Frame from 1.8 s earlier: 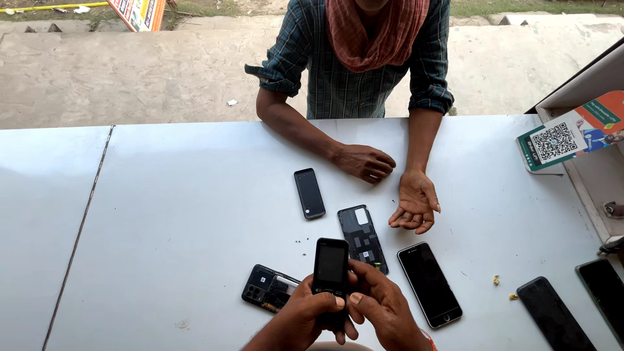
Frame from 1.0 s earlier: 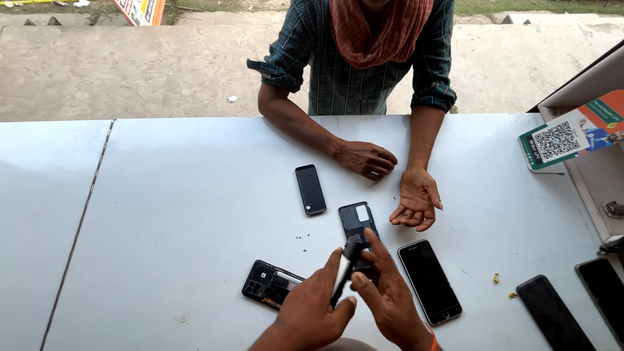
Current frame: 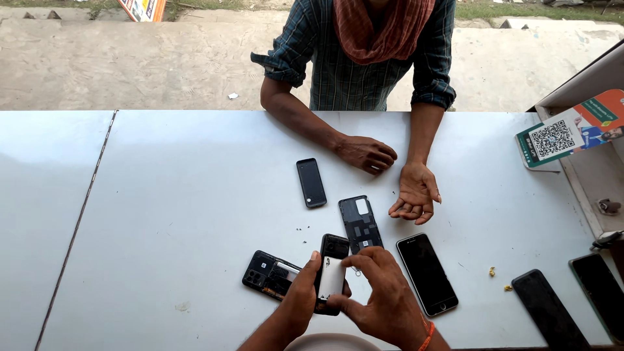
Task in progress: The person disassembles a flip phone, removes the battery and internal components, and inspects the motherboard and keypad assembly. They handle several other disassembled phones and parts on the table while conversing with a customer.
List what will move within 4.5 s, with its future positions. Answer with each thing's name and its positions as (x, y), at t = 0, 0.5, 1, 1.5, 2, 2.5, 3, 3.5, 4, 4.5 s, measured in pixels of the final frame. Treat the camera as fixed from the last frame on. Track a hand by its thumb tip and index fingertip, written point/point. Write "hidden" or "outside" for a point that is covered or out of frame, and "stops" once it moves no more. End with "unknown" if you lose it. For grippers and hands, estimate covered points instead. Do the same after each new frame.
keypad phone motherboard with screen: (331, 274) (332, 275) (332, 278) (318, 268) (334, 266) (340, 265) (325, 264) (320, 267) (319, 269) (323, 276)
black phone front housing with keypad: (331, 275) (332, 276) (332, 279) (318, 269) (334, 267) (339, 267) (324, 266) (319, 268) (318, 270) (323, 277)
white phone battery: (331, 280) (332, 281) (331, 286) (374, 272) (374, 281) (377, 276) (378, 293) (396, 290) (409, 283) (426, 241)
black plastic speaker cover piece: (335, 247) (336, 248) (339, 253) (322, 239) (343, 247) (352, 249) (363, 250) (379, 253) (402, 249) (417, 221)
left hand: (314, 254)/(342, 275) (316, 255)/(345, 277) (318, 258)/(341, 277) (297, 248)/(327, 260) (325, 261)/(340, 242) (332, 266)/(344, 243) (306, 251)/(336, 262) (298, 248)/(334, 257) (296, 248)/(334, 260) (301, 253)/(336, 264)
right hand: (329, 304)/(344, 263) (323, 326)/(343, 258) (319, 323)/(344, 268) (376, 272)/(384, 246) (348, 270)/(357, 238) (348, 260)/(357, 242) (367, 255)/(367, 237) (402, 256)/(373, 237) (423, 245)/(394, 235) (424, 213)/(417, 214)

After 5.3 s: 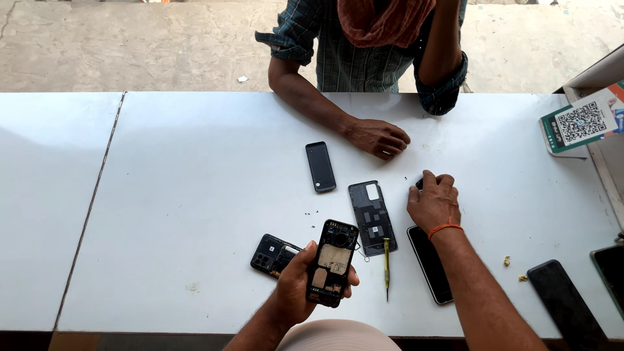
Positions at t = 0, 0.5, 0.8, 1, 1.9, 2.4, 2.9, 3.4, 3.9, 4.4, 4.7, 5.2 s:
keypad phone motherboard with screen: (332, 262) (322, 244) (329, 247) (331, 252) (328, 251) (325, 254) (325, 254) (323, 253) (321, 255) (323, 251) (323, 247) (321, 245)
black phone front housing with keypad: (332, 263) (322, 245) (329, 248) (331, 253) (328, 252) (325, 255) (325, 255) (323, 254) (321, 256) (323, 251) (323, 247) (321, 245)
black plastic frame piece with cutouts: (327, 292) (323, 272) (329, 275) (330, 281) (340, 292) (434, 225) (443, 213) stops
small round black speaker: (340, 238) (322, 218) (331, 222) (335, 227) (330, 225) (328, 227) (326, 226) (324, 224) (324, 226) (327, 222) (327, 218) (324, 216)
left hand: (310, 241)/(349, 252) (299, 227)/(336, 240) (309, 232)/(343, 250) (313, 236)/(346, 255) (306, 233)/(342, 241) (302, 233)/(343, 225) (301, 234)/(339, 241) (298, 233)/(340, 226) (298, 234)/(341, 226) (300, 228)/(342, 221) (301, 226)/(340, 220) (298, 224)/(338, 217)
right hand: (414, 190)/(429, 175) (335, 291)/(337, 263) (327, 297)/(335, 275) (327, 301)/(338, 279) (334, 306)/(347, 284) (424, 232)/(444, 232) (390, 241)/(399, 235) (341, 291)/(357, 302) stops

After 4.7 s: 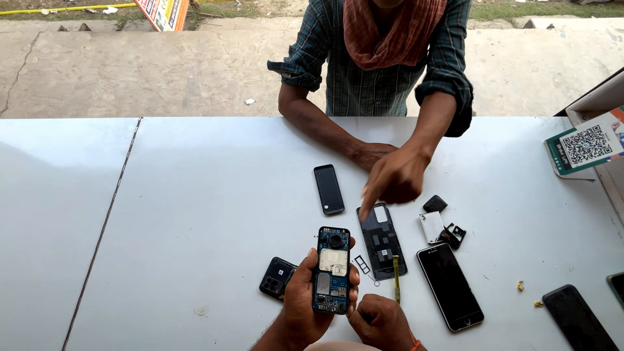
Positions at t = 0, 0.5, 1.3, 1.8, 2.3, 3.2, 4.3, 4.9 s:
keypad phone motherboard with screen: (332, 270) (331, 268) (313, 261) (310, 260) (310, 260) (305, 268) (295, 283) (294, 280)
black phone front housing with keypad: (332, 270) (331, 268) (313, 261) (310, 260) (310, 260) (305, 268) (295, 283) (294, 280)
small round black speaker: (335, 241) (333, 239) (306, 237) (303, 236) (304, 237) (298, 244) (287, 258) (284, 255)
left hand: (310, 249)/(349, 242) (307, 247)/(347, 240) (294, 248)/(320, 250) (290, 249)/(318, 251) (290, 250)/(318, 246) (284, 261)/(307, 252) (271, 276)/(298, 258) (269, 273)/(296, 257)
right hand: (349, 311)/(369, 325) (348, 311)/(369, 325) (345, 306)/(362, 318) (356, 297)/(362, 301) (340, 302)/(354, 315) (336, 300)/(350, 312) (341, 300)/(353, 312) (341, 300)/(354, 312)

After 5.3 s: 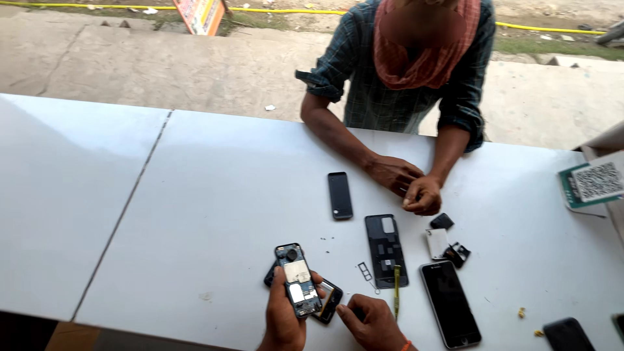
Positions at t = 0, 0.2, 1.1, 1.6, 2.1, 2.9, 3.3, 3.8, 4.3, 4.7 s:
keypad phone motherboard with screen: (298, 280) (300, 279) (306, 265) (306, 262) (310, 255) (329, 267) (333, 270) stops
black phone front housing with keypad: (298, 280) (300, 279) (306, 264) (306, 262) (310, 255) (329, 266) (333, 270) stops
small round black speaker: (292, 254) (292, 254) (301, 242) (303, 243) (307, 238) (333, 249) (358, 256) (404, 269) (403, 245) (416, 246)
left hand: (276, 271)/(305, 264) (276, 269)/(306, 264) (287, 254)/(314, 257) (289, 237)/(323, 252) (299, 229)/(329, 237) (314, 250)/(338, 253) (317, 257)/(339, 261) (312, 259)/(334, 263) stops
right hand: (340, 308)/(352, 322) (339, 307)/(349, 319) (327, 299)/(323, 289) (326, 273)/(318, 260) (339, 257)/(319, 265) (339, 263)/(341, 236) (341, 269)/(347, 263) (405, 264)/(396, 258) (409, 246)/(400, 245) (424, 247)/(424, 246)

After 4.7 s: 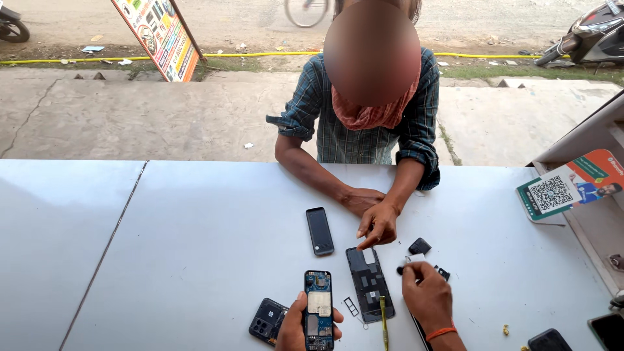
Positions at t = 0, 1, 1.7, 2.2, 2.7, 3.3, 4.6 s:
keypad phone motherboard with screen: (319, 309) (325, 312) (333, 315) (357, 307) (370, 310) (367, 304) (345, 301)
black phone front housing with keypad: (319, 309) (325, 313) (323, 313) (324, 309) (291, 284) (269, 275) (269, 275)
left hand: (299, 294)/(324, 293) (307, 298)/(332, 305) (309, 298)/(336, 295) (318, 295)/(330, 288) (292, 277)/(294, 280) (331, 292)/(343, 309) (340, 309)/(342, 295)
right hand: (409, 270)/(409, 270) (332, 301)/(335, 285) (343, 295)/(348, 286) (371, 284)/(361, 277) (389, 283)/(358, 271) (370, 286)/(369, 259) (349, 309)/(359, 268)

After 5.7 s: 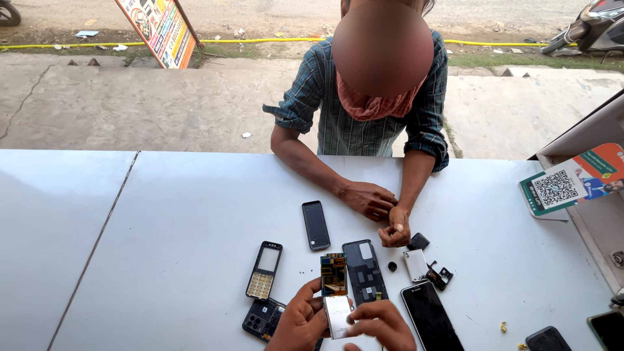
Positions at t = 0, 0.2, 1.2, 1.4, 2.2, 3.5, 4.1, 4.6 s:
keypad phone motherboard with screen: (335, 292) (340, 299) (346, 311) (345, 315) (341, 313) (340, 306) (337, 299) (343, 307)
left hand: (327, 306)/(327, 279) (332, 312)/(332, 287) (341, 323)/(346, 301) (338, 327)/(345, 304) (333, 321)/(339, 303) (333, 317)/(336, 297) (329, 310)/(333, 290) (339, 318)/(341, 298)
right hand: (345, 341)/(352, 333) (355, 314)/(356, 297) (352, 295)/(359, 292) (351, 299)/(357, 297) (360, 320)/(347, 313) (353, 328)/(340, 312) (356, 331)/(349, 306) (351, 307)/(355, 301)

